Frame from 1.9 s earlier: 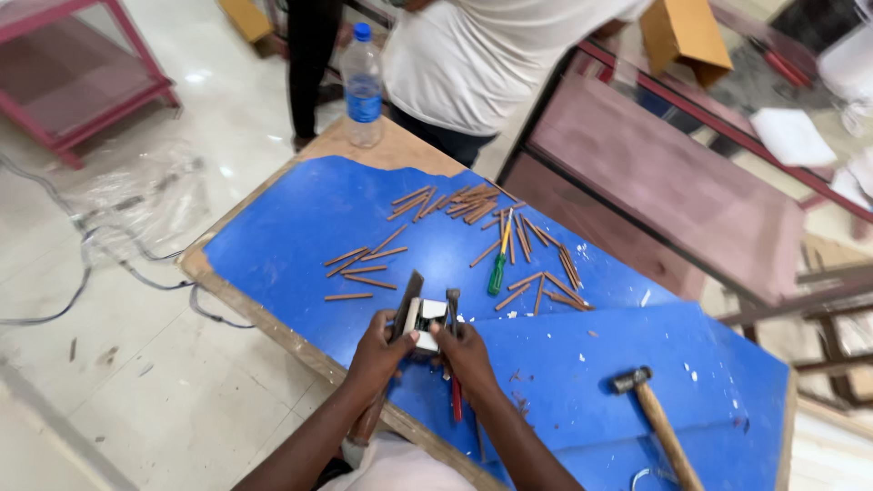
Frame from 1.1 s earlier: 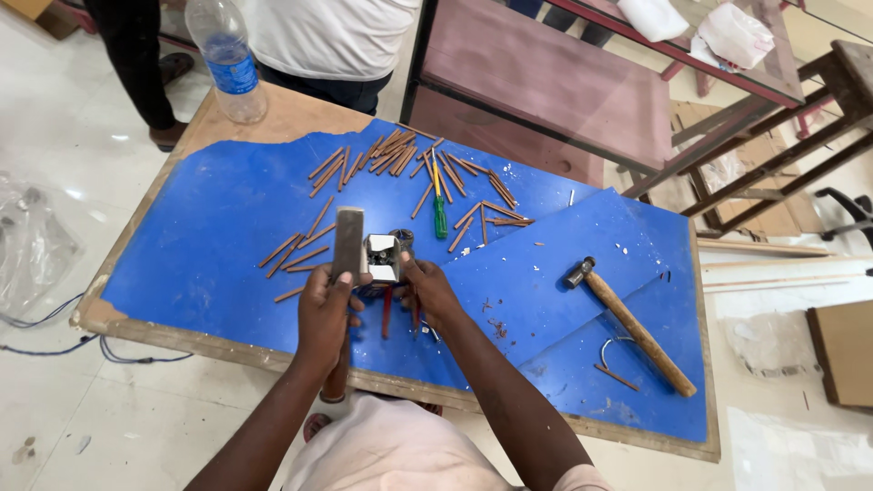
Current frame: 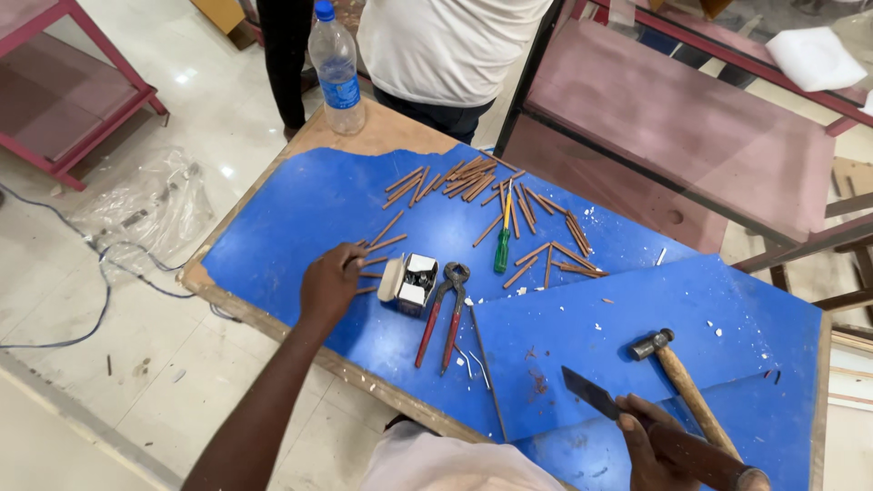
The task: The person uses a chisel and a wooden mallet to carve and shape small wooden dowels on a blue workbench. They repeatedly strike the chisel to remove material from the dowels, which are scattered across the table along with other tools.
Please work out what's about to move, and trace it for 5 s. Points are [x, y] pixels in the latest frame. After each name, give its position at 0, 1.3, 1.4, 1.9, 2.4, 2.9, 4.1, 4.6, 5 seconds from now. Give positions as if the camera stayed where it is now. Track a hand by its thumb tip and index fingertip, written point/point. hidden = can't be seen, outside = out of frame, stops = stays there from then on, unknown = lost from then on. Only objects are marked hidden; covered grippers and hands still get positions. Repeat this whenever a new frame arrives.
wooden-handled chisel: [655, 434] [671, 418] [659, 413] [629, 381] [628, 394] [616, 369] [635, 407] [614, 391] [618, 395]
small wooden dowel: [366, 276] [547, 368] [541, 359] [541, 333] [557, 365] [554, 349] [542, 354] stops
left hand: [359, 260]/[361, 254] [532, 381]/[538, 378] [523, 371]/[525, 365] [522, 342]/[531, 338] [536, 380]/[546, 371] [540, 368]/[551, 358] [538, 374]/[538, 365] [533, 378]/[538, 371] [531, 376]/[535, 369]
right hand: [623, 414]/[635, 404] [669, 415]/[685, 409] [658, 409]/[675, 402] [605, 373]/[629, 363] [591, 374]/[606, 373] [597, 366]/[613, 354] [606, 371]/[633, 385] [585, 358]/[606, 368] [598, 364]/[621, 377]

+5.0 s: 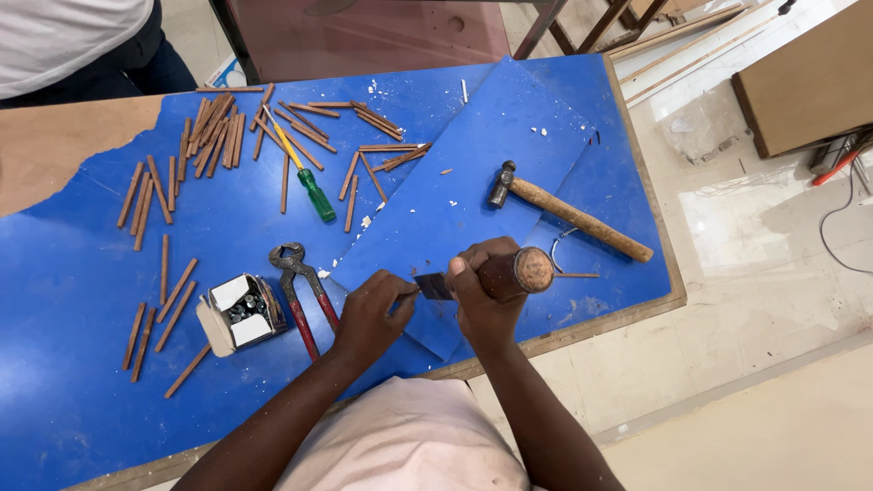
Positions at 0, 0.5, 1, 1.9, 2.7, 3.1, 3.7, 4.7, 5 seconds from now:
wooden-handled chisel: [488, 278] [478, 276] [498, 277] [468, 277] [484, 281] [478, 281] [464, 281] [463, 273] [472, 272]
right hand: [456, 261]/[481, 260] [443, 266]/[464, 263] [455, 268]/[479, 266] [434, 264]/[451, 262] [447, 271]/[466, 269] [443, 271]/[462, 270] [433, 274]/[451, 273] [432, 265]/[450, 266] [434, 265]/[451, 267]

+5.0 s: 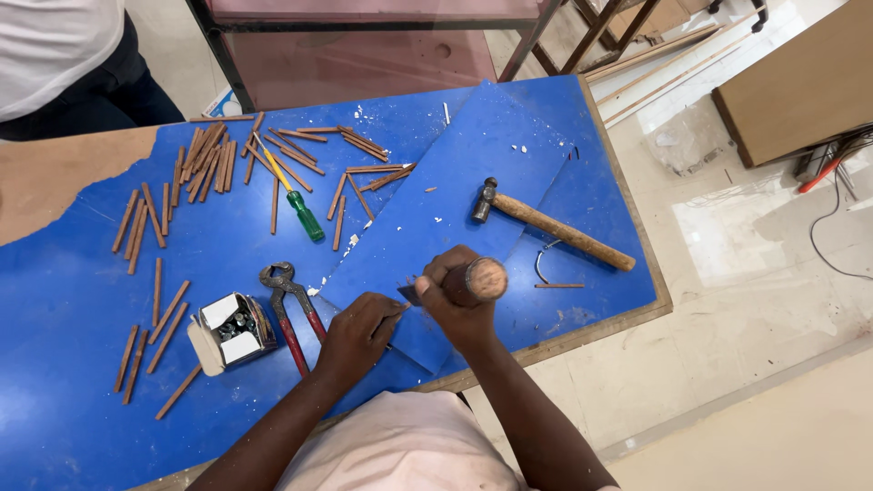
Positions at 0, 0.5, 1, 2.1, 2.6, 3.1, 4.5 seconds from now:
wooden-handled chisel: [456, 286] [445, 287] [464, 278] [456, 284] [459, 283] [451, 282] [481, 273]
right hand: [419, 281]/[435, 282] [411, 284]/[426, 282] [434, 273]/[450, 271] [426, 283]/[441, 282] [423, 280]/[437, 279] [418, 280]/[434, 282] [449, 266]/[466, 268]

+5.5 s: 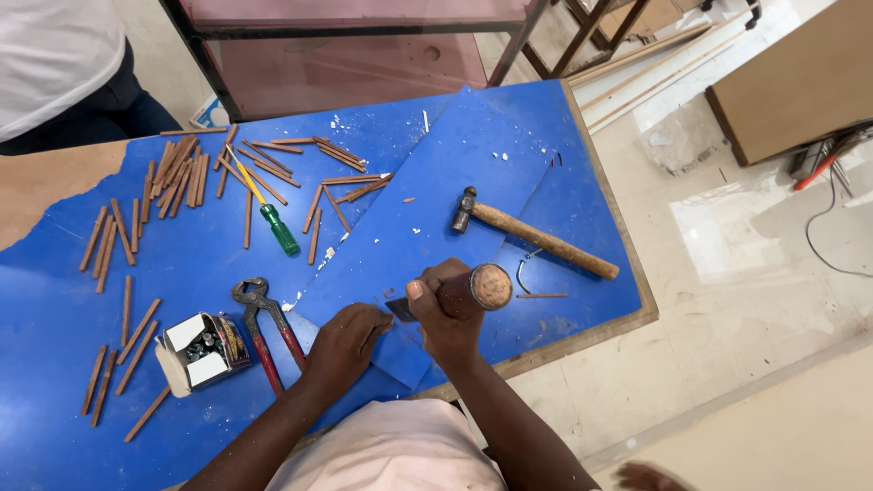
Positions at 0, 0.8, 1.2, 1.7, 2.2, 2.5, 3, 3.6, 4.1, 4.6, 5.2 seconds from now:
wooden-handled chisel: [453, 297] [442, 312] [446, 309] [448, 308] [442, 300] [442, 297] [433, 298] [429, 302] [436, 295] [431, 295] [448, 298]
right hand: [412, 287]/[431, 295] [402, 301]/[419, 308] [413, 295]/[428, 301] [408, 300]/[423, 306] [406, 294]/[421, 301] [407, 292]/[421, 298] [400, 291]/[415, 299] [395, 297]/[409, 303] [403, 287]/[420, 294] [399, 287]/[415, 292] [413, 289]/[427, 295]

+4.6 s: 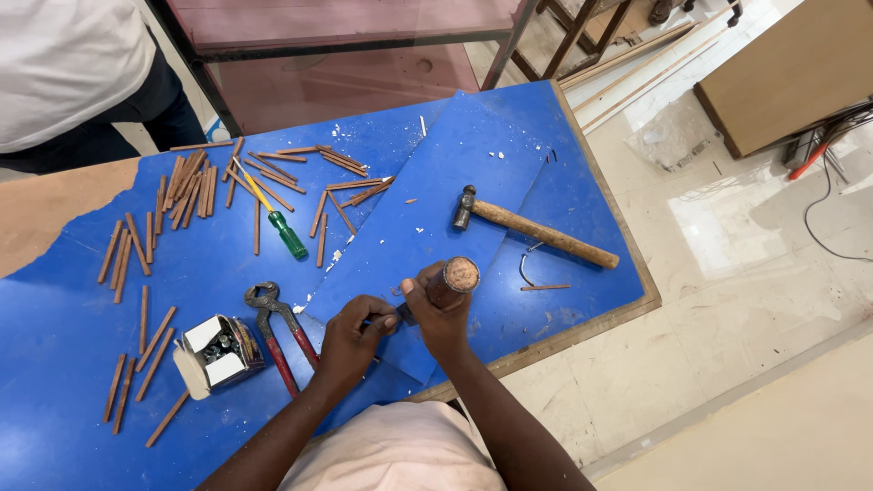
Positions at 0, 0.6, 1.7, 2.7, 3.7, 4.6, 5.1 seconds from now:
left hand: [394, 320]/[390, 319] [392, 319]/[386, 321] [391, 324]/[387, 326] [391, 328]/[385, 330] stops
right hand: [408, 283]/[423, 287] [422, 284]/[435, 288] [408, 289]/[424, 296] [403, 288]/[418, 291] [406, 292]/[422, 298] [402, 298]/[415, 303] [412, 295]/[426, 302]

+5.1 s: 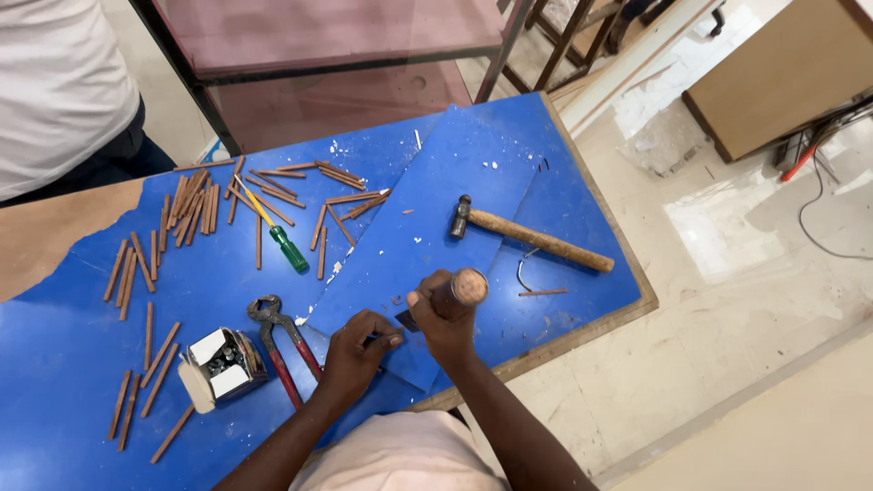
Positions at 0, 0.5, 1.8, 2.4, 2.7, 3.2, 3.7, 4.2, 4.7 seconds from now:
wooden-handled chisel: [443, 300] [438, 287] [456, 299] [466, 299] [460, 295] [462, 290] [439, 295] [450, 300] [450, 293]
small wooden dowel: [387, 337] [389, 326] [393, 319] [399, 322] [393, 311] stops
left hand: [395, 335]/[391, 334] [398, 330]/[392, 331] [401, 312]/[392, 317] [404, 318]/[399, 318] [395, 306]/[391, 306] [394, 309]/[390, 309] [397, 310]/[392, 309] [403, 316]/[395, 314] [403, 314]/[394, 312]
right hand: [411, 296]/[425, 302] [408, 287]/[423, 292] [424, 294]/[439, 298] [437, 291]/[446, 296] [435, 284]/[447, 290] [428, 276]/[446, 290] [409, 283]/[424, 292] [416, 284]/[431, 295] [421, 280]/[436, 291]

